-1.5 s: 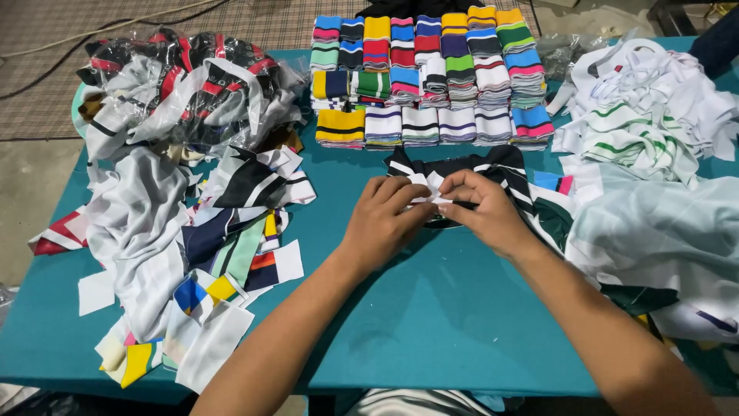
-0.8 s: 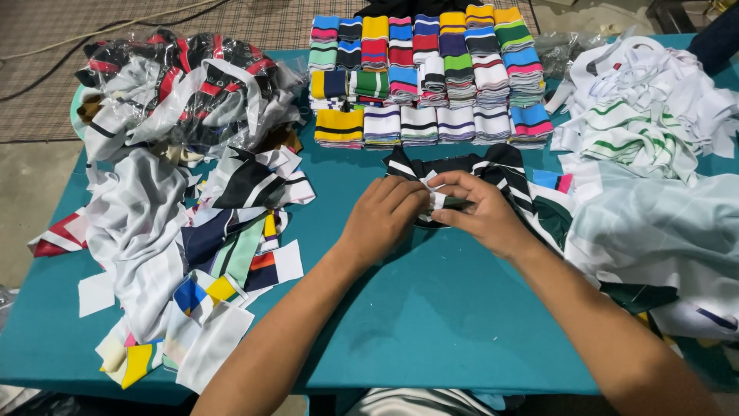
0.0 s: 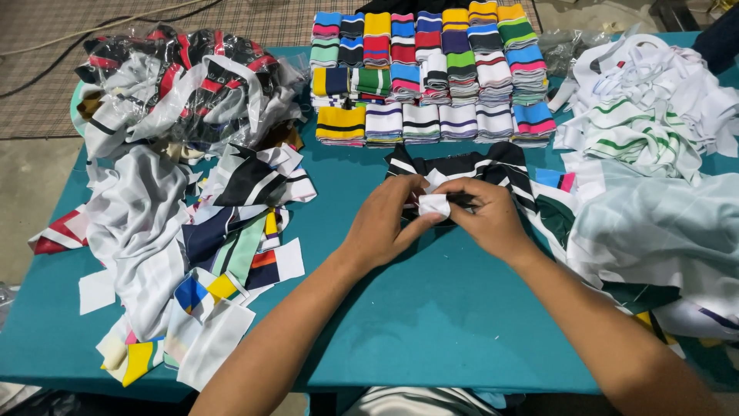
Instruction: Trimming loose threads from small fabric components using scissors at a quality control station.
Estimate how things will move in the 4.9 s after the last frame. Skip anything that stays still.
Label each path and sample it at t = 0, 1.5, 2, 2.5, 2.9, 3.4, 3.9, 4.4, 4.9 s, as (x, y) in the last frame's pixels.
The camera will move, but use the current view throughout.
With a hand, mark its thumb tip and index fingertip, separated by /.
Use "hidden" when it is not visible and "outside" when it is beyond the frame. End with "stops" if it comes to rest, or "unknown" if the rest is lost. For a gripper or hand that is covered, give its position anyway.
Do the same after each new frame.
white fabric strip: (434, 205) (421, 207) (429, 205) (430, 204) (445, 213) (443, 201) (429, 190) (440, 193) (438, 196)
left hand: (441, 215)/(427, 187) (408, 184)/(410, 195) (414, 191)/(415, 192) (405, 184)/(413, 187) (429, 202)/(431, 206) (442, 227)/(440, 237) (443, 228)/(439, 234) (441, 215)/(434, 223) (437, 205)/(435, 209)
right hand: (437, 203)/(431, 190) (428, 210)/(433, 171) (430, 212)/(441, 181) (436, 209)/(444, 179) (448, 203)/(445, 193) (465, 196)/(450, 175) (463, 193)/(449, 176) (448, 216)/(445, 207) (445, 202)/(444, 192)

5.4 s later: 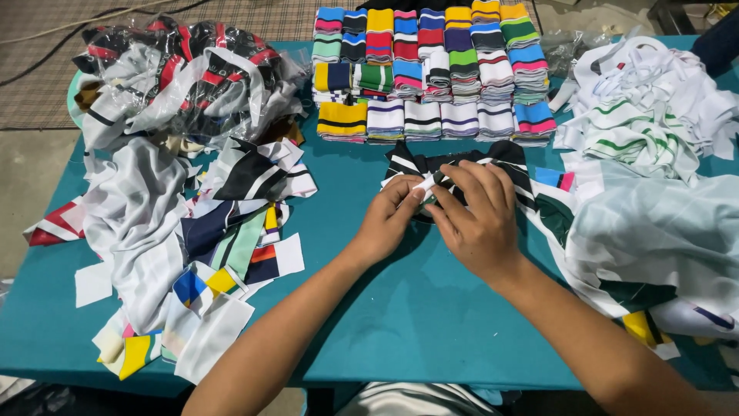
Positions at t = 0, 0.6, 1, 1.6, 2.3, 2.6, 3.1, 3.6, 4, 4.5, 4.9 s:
black fabric piece with white stripes: (469, 158) (452, 172) (451, 170) (456, 169) (467, 172) (469, 168) (471, 166) (467, 165) (462, 159) (464, 166) (468, 165)
white fabric strip: (425, 187) (422, 184) (428, 188) (426, 192) (418, 195) (445, 205) (457, 196) (436, 199) (443, 200) (423, 185) (428, 189)
left hand: (422, 190)/(421, 209) (416, 186)/(413, 197) (425, 190)/(420, 205) (421, 185)/(415, 200) (406, 173)/(401, 188) (427, 198)/(424, 197) (440, 215)/(435, 214) (436, 204)/(426, 215) (445, 212)/(442, 201) (414, 182)/(416, 197) (414, 183)/(412, 215)
right hand: (427, 198)/(435, 191) (433, 193)/(440, 196) (427, 197)/(438, 198) (433, 193)/(441, 196) (416, 209)/(429, 227) (446, 189)/(440, 201) (453, 185)/(447, 189) (439, 211)/(436, 202) (450, 208)/(449, 200) (442, 194)/(448, 187) (433, 193)/(439, 182)

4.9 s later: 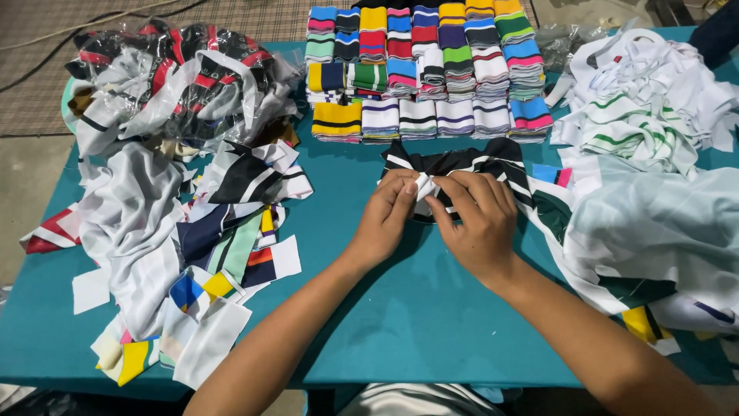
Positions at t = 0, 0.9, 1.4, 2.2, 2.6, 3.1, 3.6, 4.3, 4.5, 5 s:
black fabric piece with white stripes: (464, 162) (467, 167) (460, 159) (464, 168) (459, 162) (445, 164) (458, 163) stops
white fabric strip: (425, 187) (425, 190) (427, 189) (424, 193) (442, 197) (445, 184) (443, 205) (420, 186) stops
left hand: (410, 182)/(409, 214) (419, 185)/(414, 190) (414, 183)/(415, 193) (411, 180)/(411, 187) (426, 202)/(422, 206) (447, 230)/(442, 228) (440, 216)/(440, 199) (415, 190)/(419, 202) (419, 188)/(424, 203) (413, 185)/(416, 193)
right hand: (429, 191)/(435, 180) (428, 201)/(426, 198) (423, 201)/(438, 185) (424, 209)/(446, 222) (455, 190)/(440, 189) (464, 176)/(451, 161) (452, 213)/(443, 198) (429, 198)/(432, 188) (428, 197)/(433, 185) (439, 195)/(444, 208)

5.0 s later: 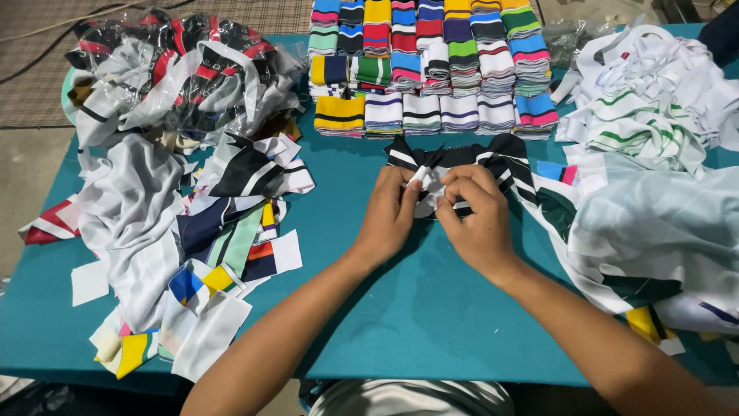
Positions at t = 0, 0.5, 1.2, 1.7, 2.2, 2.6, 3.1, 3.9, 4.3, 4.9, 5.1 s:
white fabric strip: (427, 180) (430, 184) (430, 184) (427, 192) (437, 201) (444, 204) (444, 182) (443, 203) stops
left hand: (417, 181)/(420, 190) (422, 183)/(425, 196) (415, 177)/(420, 196) (412, 172)/(419, 193) (415, 175)/(418, 190) (427, 190)/(428, 197) (436, 199)/(433, 208) (437, 204)/(433, 207) (442, 216)/(442, 202) (451, 218)/(453, 213) (450, 220)/(446, 215)
right hand: (443, 191)/(448, 205) (434, 191)/(444, 203) (438, 192)/(446, 192) (435, 198)/(446, 198) (455, 191)/(448, 199) (458, 183)/(452, 190) (468, 173)/(459, 162) (443, 208)/(443, 201) (451, 214)/(453, 214) (455, 204)/(460, 229) (454, 201)/(467, 225)

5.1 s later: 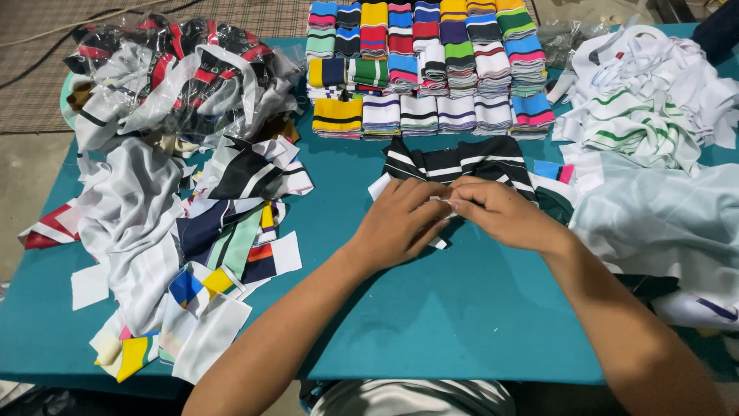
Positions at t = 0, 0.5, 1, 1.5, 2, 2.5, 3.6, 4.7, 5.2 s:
black fabric piece with white stripes: (462, 163) (479, 151) (474, 151) (464, 155) (469, 156) (469, 163) (464, 164) (470, 158) (467, 154)
white fabric strip: (442, 202) (448, 166) (449, 191) (438, 202) (426, 180) (436, 189) (469, 203) (423, 172) (424, 170)
left hand: (448, 220)/(445, 215) (439, 192)/(436, 186) (443, 198)/(440, 191) (435, 206)/(438, 186) (415, 174)/(418, 169) (406, 168)/(411, 163) (458, 229)/(466, 224) (418, 177)/(421, 179) (427, 174)/(425, 180)
right hand: (452, 201)/(465, 224) (449, 181)/(444, 180) (454, 176)/(454, 176) (442, 189)/(443, 188) (431, 198)/(443, 178) (446, 188)/(442, 205) (466, 184)/(456, 195) (431, 183)/(432, 178) (430, 178)/(433, 174)

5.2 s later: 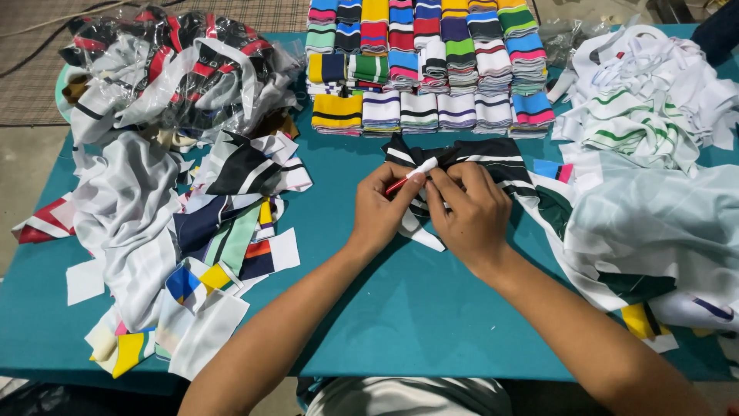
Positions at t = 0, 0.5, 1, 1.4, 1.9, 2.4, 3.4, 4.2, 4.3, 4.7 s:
white fabric strip: (423, 169) (434, 175) (433, 176) (433, 176) (432, 175) (436, 192) (435, 199) (433, 188) stops
left hand: (426, 173)/(423, 179) (431, 181)/(426, 185) (433, 182)/(429, 180) (431, 181)/(426, 181) (430, 179)/(425, 184) (433, 178)/(429, 174) (429, 181)/(428, 181) (424, 186)/(432, 189) (422, 187)/(431, 189) (413, 185)/(426, 191)
right hand: (429, 177)/(432, 173) (441, 182)/(436, 179) (439, 186)/(436, 180) (441, 184)/(438, 178) (437, 181)/(435, 178) (437, 176)/(434, 190) (434, 183)/(427, 194) (450, 184)/(446, 167) (450, 184)/(446, 175) (444, 196)/(440, 182)

